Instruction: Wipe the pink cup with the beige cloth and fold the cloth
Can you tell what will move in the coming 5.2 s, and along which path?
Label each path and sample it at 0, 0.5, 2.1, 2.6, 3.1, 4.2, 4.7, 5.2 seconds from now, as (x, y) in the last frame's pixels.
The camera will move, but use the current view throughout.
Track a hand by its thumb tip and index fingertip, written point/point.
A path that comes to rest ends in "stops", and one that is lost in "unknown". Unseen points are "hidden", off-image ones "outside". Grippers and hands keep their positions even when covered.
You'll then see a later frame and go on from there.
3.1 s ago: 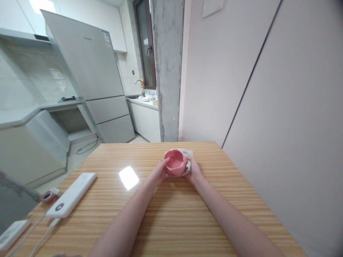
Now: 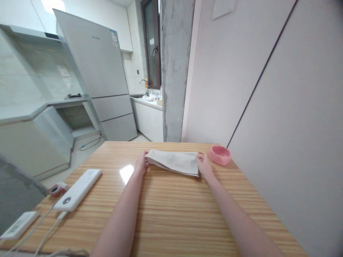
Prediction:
beige cloth: (173, 162) (175, 162) (198, 176) (215, 181) (240, 187) stops
right hand: (195, 157)/(196, 153) (194, 162)/(196, 155) (208, 175)/(208, 175) unknown

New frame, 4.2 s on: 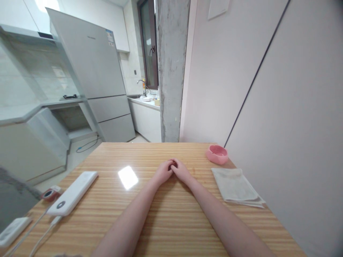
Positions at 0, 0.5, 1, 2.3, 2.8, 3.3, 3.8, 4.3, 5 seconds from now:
pink cup: (217, 154) (217, 154) (216, 152) (128, 158) (128, 160) (128, 159) (128, 159) (128, 159) (130, 156)
beige cloth: (236, 187) (236, 187) (236, 187) (241, 187) (199, 193) (144, 187) (105, 196) stops
left hand: (172, 170)/(177, 167) (174, 168)/(176, 168) (175, 167)/(175, 170) (118, 156)/(118, 156) (118, 158)/(118, 160) (168, 197)/(167, 180) (148, 187)/(146, 170) (185, 164)/(186, 170) (138, 153)/(131, 151)
right hand: (172, 167)/(168, 162) (177, 161)/(174, 157) (211, 158)/(213, 157) (210, 173)/(209, 172) (182, 174)/(185, 174) (185, 160)/(188, 164) (181, 163)/(184, 166) (180, 169)/(175, 164) (179, 169)/(176, 168)

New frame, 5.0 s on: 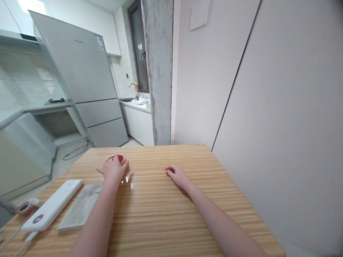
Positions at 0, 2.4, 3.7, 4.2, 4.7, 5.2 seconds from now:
pink cup: (117, 161) (163, 169) (164, 159) (162, 158) (162, 159) (165, 157)
beige cloth: (83, 206) (177, 164) (171, 166) (169, 167) (169, 167) (172, 163)
left hand: (126, 158)/(119, 157) (157, 159)/(155, 156) (164, 164)/(160, 154) (164, 161)/(158, 158) (165, 161)/(157, 156) (167, 162)/(157, 153)
right hand: (168, 172)/(165, 171) (182, 159)/(179, 159) (169, 173)/(165, 172) (165, 174)/(160, 168) (167, 173)/(162, 169) (168, 169)/(163, 168)

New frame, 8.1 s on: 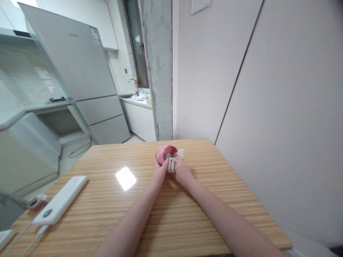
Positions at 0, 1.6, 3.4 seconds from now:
right hand: (172, 167)/(167, 164) (170, 166)/(166, 165) (174, 162)/(174, 162)

